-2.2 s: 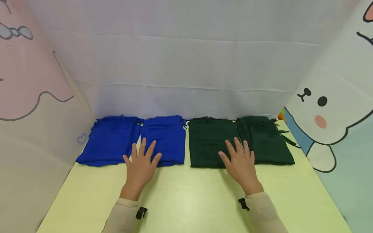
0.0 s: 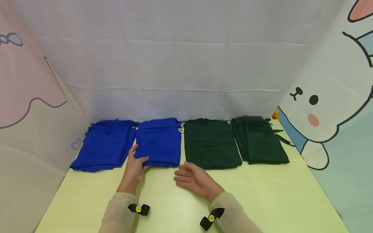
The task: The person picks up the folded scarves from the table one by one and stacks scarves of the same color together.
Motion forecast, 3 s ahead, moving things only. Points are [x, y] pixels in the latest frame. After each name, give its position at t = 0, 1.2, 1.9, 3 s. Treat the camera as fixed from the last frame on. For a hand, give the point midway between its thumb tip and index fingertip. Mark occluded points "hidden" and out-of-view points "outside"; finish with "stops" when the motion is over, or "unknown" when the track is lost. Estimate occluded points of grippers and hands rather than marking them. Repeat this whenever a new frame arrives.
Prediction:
folded blue scarf: [159, 143] [159, 152] [160, 156] [162, 161]
left hand: [141, 151] [140, 161] [135, 168] [147, 165]
right hand: [181, 164] [175, 159] [172, 163] [205, 156]

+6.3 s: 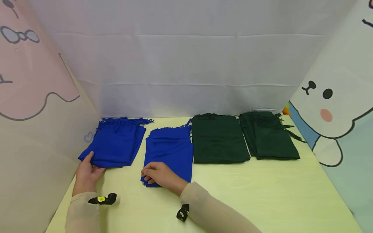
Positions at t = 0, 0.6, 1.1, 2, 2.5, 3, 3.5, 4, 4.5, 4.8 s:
folded blue scarf: hidden [117, 141] [117, 143] [117, 146] [117, 144] [115, 134] [129, 126] [155, 116] [172, 105] [170, 117]
right hand: [141, 172] [134, 158] [131, 155] [132, 150] [135, 140] [137, 127] [147, 119] [170, 110] [187, 101] [185, 113]

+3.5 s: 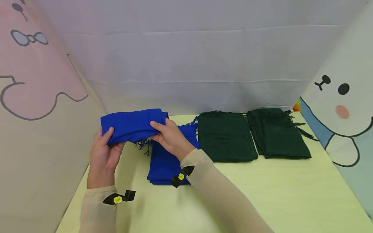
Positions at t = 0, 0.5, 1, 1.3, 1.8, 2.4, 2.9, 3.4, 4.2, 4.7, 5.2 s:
folded blue scarf: [134, 126] [160, 115] [177, 104] [175, 116] [172, 135] [173, 147] [173, 151] stops
left hand: [110, 123] [138, 110] [155, 98] [155, 109] [152, 129] [152, 149] [152, 157] [150, 159] [192, 148] [205, 153] [202, 151]
right hand: [152, 118] [175, 109] [192, 100] [190, 112] [186, 131] [185, 154] [184, 163] [185, 164] [235, 150] [260, 146] [261, 153]

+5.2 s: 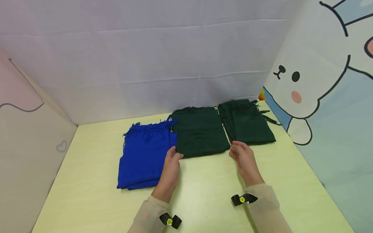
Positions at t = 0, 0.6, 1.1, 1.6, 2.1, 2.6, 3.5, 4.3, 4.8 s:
folded dark green scarf: [200, 132] [200, 132] [200, 130] [201, 131] [200, 131] [201, 129] [200, 131] [205, 141] [205, 147]
left hand: [177, 150] [176, 144] [176, 145] [176, 150] [182, 144] [181, 140] [180, 144] [184, 156] [184, 162]
right hand: [232, 144] [232, 148] [232, 148] [233, 149] [227, 152] [222, 149] [219, 138] [226, 150] [228, 156]

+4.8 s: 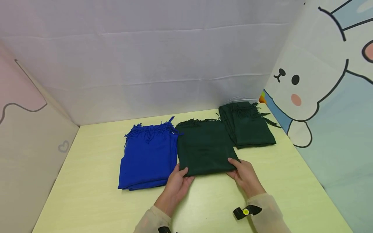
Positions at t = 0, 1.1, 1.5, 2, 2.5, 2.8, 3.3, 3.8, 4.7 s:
left hand: [185, 163] [208, 151] [230, 148] [234, 146] [234, 139] [234, 137] [233, 138] [238, 145] [239, 135]
right hand: [228, 158] [251, 156] [266, 158] [274, 155] [275, 153] [273, 146] [268, 139] [265, 136] [264, 139]

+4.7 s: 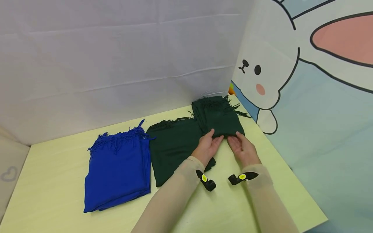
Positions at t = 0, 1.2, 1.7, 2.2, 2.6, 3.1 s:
folded dark green scarf: [218, 117] [218, 120] [222, 122] [224, 124] [224, 122] [222, 119]
left hand: [212, 131] [213, 131] [214, 127] [213, 122] [210, 117] [207, 113]
right hand: [236, 132] [235, 125] [240, 126] [242, 122] [242, 117] [241, 112]

